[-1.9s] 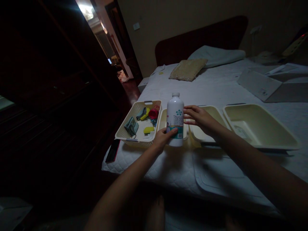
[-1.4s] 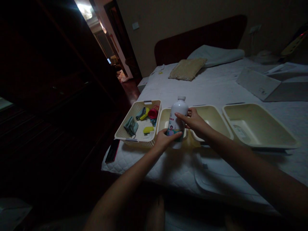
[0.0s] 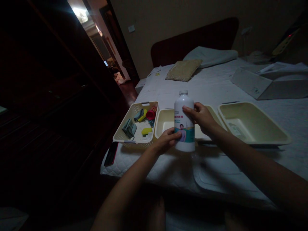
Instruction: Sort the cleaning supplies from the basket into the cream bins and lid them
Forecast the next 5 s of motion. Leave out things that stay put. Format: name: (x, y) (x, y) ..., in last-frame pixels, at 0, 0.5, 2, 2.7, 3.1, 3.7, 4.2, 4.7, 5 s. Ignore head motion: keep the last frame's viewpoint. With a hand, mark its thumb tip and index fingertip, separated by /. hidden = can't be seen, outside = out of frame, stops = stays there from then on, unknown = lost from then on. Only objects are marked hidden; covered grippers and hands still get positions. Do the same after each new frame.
left hand: (182, 132)/(184, 130) (183, 136)/(182, 131) (183, 133)/(178, 130) (185, 137)/(185, 133) (186, 140)/(178, 134) (185, 136)/(178, 131) (185, 137)/(182, 133) (186, 136)/(184, 135) (187, 133)/(178, 128)
right hand: (182, 107)/(187, 108) (180, 110)/(182, 110) (190, 106)/(188, 111) (189, 103)/(184, 107) (180, 110)/(180, 112) (184, 109)/(185, 110) (186, 109)/(186, 111) (186, 109)/(186, 112) (182, 111)/(190, 108)

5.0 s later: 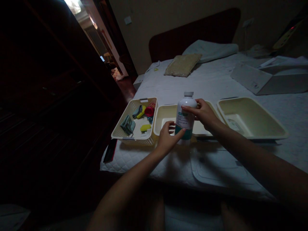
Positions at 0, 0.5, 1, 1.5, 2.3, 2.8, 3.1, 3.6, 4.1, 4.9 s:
white bottle with teal label: (186, 118) (180, 117) (180, 123) (182, 122) (186, 118) (217, 105) (249, 98) (255, 114) (247, 119) (244, 124)
left hand: (186, 129)/(177, 124) (187, 131)/(175, 123) (180, 133)/(177, 127) (180, 130)/(180, 126) (185, 134)/(180, 127) (218, 120)/(210, 114) (249, 117)/(242, 109) (248, 138)/(237, 139) stops
right hand: (181, 106)/(189, 104) (178, 105)/(187, 102) (183, 108)/(181, 112) (182, 108)/(184, 109) (185, 106)/(186, 106) (218, 97)/(217, 95) (252, 89)/(260, 84) (249, 107)/(259, 98) (241, 114)/(248, 111) (238, 117)/(240, 117)

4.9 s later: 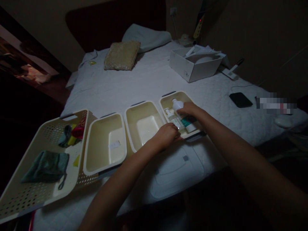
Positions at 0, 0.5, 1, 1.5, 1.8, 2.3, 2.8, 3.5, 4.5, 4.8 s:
left hand: (183, 139)/(177, 141) (183, 138)/(177, 139) (183, 139)/(177, 139) (145, 119)/(147, 118) (101, 138)/(104, 133) (29, 188)/(36, 179) (48, 187)/(45, 176) (59, 185)/(48, 170) (64, 186)/(60, 172) (62, 185)/(59, 174)
right hand: (177, 112)/(180, 110) (177, 112)/(181, 111) (179, 111)/(183, 108) (156, 119)/(155, 109) (117, 137)/(114, 124) (58, 174)/(52, 158) (70, 174)/(65, 161) (74, 175)/(74, 164) (86, 167)/(85, 155) (80, 169)/(80, 159)

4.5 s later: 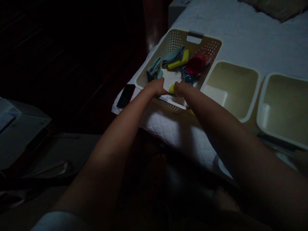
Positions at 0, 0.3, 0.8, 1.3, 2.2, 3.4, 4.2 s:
yellow and green sponge: (173, 89) (172, 90) (172, 83) (195, 65) (194, 81) (195, 79) (192, 85)
left hand: (166, 95)/(165, 83) (165, 93)/(165, 84) (165, 92)/(164, 83) (167, 70)/(167, 72) (183, 86)/(181, 75) (189, 82)/(181, 76) (187, 87)/(180, 79)
right hand: (174, 95)/(176, 86) (173, 93)/(175, 86) (175, 88)/(175, 78) (194, 77)/(196, 55) (210, 59)/(200, 64) (192, 93)/(200, 70) (199, 81)/(198, 81)

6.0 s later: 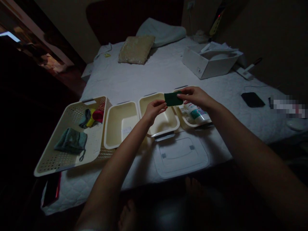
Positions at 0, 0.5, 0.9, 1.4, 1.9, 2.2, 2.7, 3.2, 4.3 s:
yellow and green sponge: (173, 99) (195, 109) (196, 119) (194, 121) stops
white cloth: (93, 147) (93, 147) (93, 147) (93, 147) (93, 147) (93, 147) (93, 147) (93, 147) (101, 148)
left hand: (168, 104)/(165, 103) (190, 109)/(189, 103) (189, 119)/(191, 120) (188, 120)/(189, 120) unknown
right hand: (175, 96)/(176, 95) (197, 109)/(197, 108) (196, 118)/(196, 117) (193, 119)/(194, 117) (179, 102)/(177, 101) (152, 107)/(152, 104) (108, 123)/(110, 116) (89, 146)/(87, 140) (100, 146)/(101, 144)

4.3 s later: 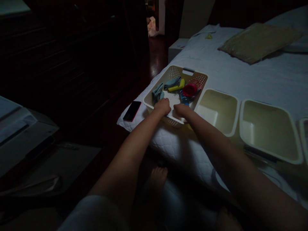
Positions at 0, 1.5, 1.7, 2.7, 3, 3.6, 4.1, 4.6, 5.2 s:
white cloth: (175, 114) (207, 95) (210, 96) (214, 102) (221, 101) (224, 107) (227, 108) (225, 112) (233, 117)
left hand: (168, 107)/(168, 103) (206, 97)/(202, 95) (212, 99)/(204, 96) (217, 92)/(208, 91) (224, 91)/(214, 91) (225, 99)/(214, 98) (230, 100)/(219, 97) (229, 103)/(220, 100) (233, 109)/(225, 101)
right hand: (177, 111)/(175, 110) (218, 83)/(215, 82) (221, 86)/(219, 86) (228, 105)/(227, 92) (240, 100)/(238, 89) (242, 107)/(236, 100) (233, 117)/(237, 97) (239, 111)/(234, 109) (251, 106)/(241, 108)

